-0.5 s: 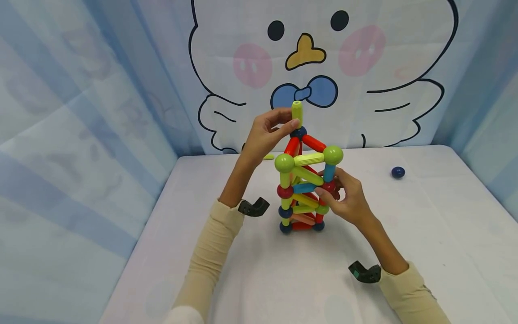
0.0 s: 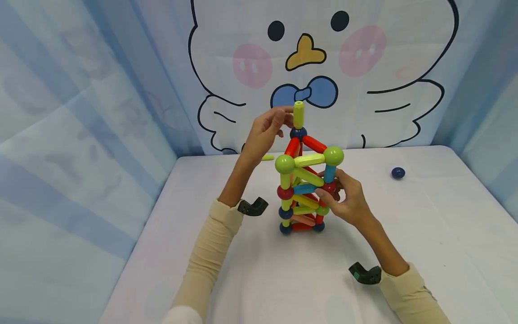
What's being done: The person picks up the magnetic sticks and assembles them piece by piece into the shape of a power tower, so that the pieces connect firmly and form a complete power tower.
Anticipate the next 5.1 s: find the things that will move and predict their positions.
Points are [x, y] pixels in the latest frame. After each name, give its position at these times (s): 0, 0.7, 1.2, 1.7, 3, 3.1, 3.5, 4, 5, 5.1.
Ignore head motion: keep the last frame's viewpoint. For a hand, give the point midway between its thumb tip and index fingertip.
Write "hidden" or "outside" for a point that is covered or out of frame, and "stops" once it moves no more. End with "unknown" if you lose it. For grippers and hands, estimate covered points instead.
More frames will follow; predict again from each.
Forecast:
short lime green magnetic stick: [267, 157] [267, 157] [270, 164] [273, 131] [283, 146] stops
short lime green magnetic stick: hidden [246, 158] [246, 158] [246, 158] [246, 158] [246, 158] [248, 160] [262, 156] [329, 153] [332, 149]
left hand: [292, 116] [269, 157] [272, 165] [278, 135] [251, 148] [249, 153] [251, 160] [266, 155] [332, 156] [337, 152]

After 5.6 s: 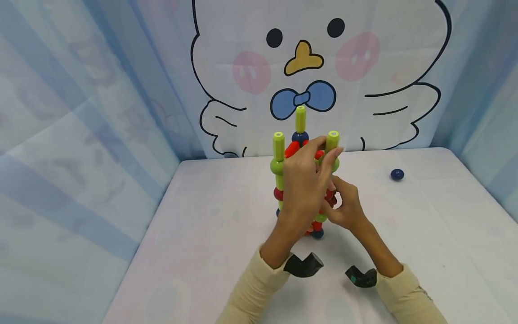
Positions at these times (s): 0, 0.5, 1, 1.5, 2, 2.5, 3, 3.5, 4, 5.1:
short lime green magnetic stick: [300, 119] [300, 119] [300, 119] [300, 119] [300, 119] [300, 119] [300, 119] [299, 124] [298, 133] hidden
dark blue magnetic ball: [397, 175] [397, 175] [392, 177] [390, 178] [363, 144] [326, 100] [303, 99] [302, 104] [300, 121] [307, 126]
left hand: [335, 146] [310, 162] [282, 164] [285, 166] [285, 166] [285, 166] [284, 164] [280, 154] [285, 151] unknown
right hand: [322, 192] [326, 187] [380, 161] [384, 176] [359, 141] [327, 102] [307, 102] [302, 123] [302, 130] unknown

